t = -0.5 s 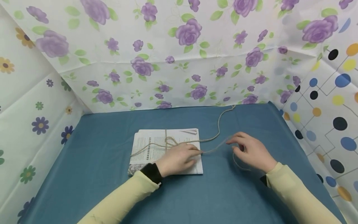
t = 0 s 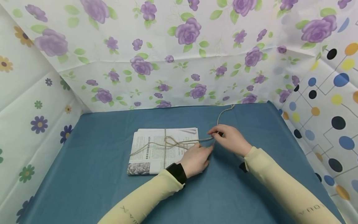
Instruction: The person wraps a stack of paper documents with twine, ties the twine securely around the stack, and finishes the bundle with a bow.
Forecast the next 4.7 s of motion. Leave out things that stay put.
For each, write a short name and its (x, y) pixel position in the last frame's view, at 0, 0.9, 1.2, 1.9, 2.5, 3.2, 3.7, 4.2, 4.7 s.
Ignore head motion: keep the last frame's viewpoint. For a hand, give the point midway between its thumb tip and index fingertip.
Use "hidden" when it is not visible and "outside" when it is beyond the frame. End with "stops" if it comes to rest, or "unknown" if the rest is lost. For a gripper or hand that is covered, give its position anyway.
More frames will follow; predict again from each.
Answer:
stack of printed papers: (166, 152) (166, 152) (165, 152) (174, 150) (189, 143) stops
beige twine: (172, 144) (172, 148) (171, 147) (177, 149) (189, 143) (189, 142) (187, 138) (185, 136) (184, 136)
left hand: (209, 151) (192, 171) (184, 170) (179, 171) (171, 154) (161, 144) (148, 134) (135, 130) (133, 129)
right hand: (207, 133) (190, 125) (181, 129) (195, 135) (209, 153) (209, 153) (221, 143) (229, 139) (235, 140)

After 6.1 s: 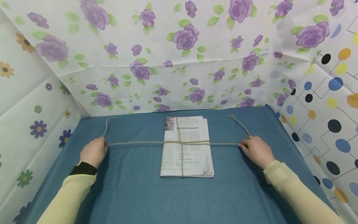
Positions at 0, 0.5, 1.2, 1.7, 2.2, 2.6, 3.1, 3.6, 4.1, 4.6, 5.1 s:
left hand: (107, 146) (135, 139) (161, 145) (158, 145) (157, 147) (158, 148) (156, 148) (147, 144) (119, 150) (108, 152) (115, 139)
right hand: (235, 145) (218, 139) (204, 145) (207, 143) (208, 143) (208, 143) (207, 145) (209, 141) (204, 146) (201, 149) (200, 147)

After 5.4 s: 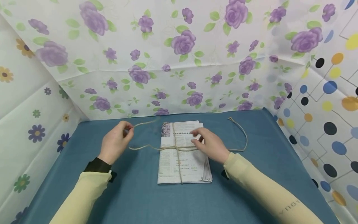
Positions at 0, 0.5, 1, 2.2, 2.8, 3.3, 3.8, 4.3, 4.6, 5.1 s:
left hand: (132, 130) (142, 127) (150, 131) (163, 144) (171, 162) (166, 157) (162, 150) (162, 153) (162, 154) (164, 146)
right hand: (188, 136) (182, 130) (216, 110) (241, 131) (240, 130) (231, 116) (204, 116) (192, 121) (190, 123) (192, 127)

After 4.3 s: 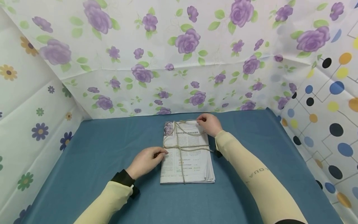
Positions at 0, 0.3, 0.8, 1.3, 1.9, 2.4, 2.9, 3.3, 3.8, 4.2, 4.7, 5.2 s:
left hand: (165, 153) (165, 154) (166, 146) (175, 129) (170, 127) (174, 135) (179, 141) (179, 142) (178, 137) (168, 132) (153, 133) (138, 137)
right hand: (195, 121) (193, 123) (195, 127) (196, 126) (192, 131) (203, 124) (222, 134) (223, 135) (224, 138) (227, 135) (235, 137) (243, 139)

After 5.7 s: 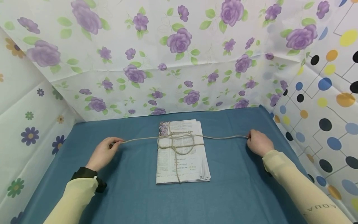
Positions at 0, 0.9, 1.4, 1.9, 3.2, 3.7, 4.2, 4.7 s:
left hand: (121, 141) (146, 137) (157, 138) (151, 138) (125, 142) (160, 147) stops
right hand: (244, 138) (210, 131) (193, 136) (201, 135) (216, 131) (189, 138) (202, 132) (187, 140)

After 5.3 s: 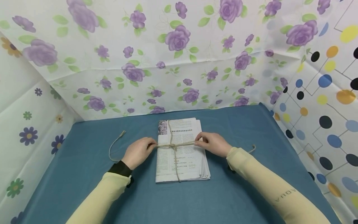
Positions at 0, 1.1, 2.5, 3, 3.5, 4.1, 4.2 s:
left hand: (155, 145) (143, 151) (115, 150) (104, 165) (108, 151) (142, 131) (149, 131)
right hand: (192, 142) (198, 141) (206, 131) (201, 143) (199, 149) (187, 141) (181, 140)

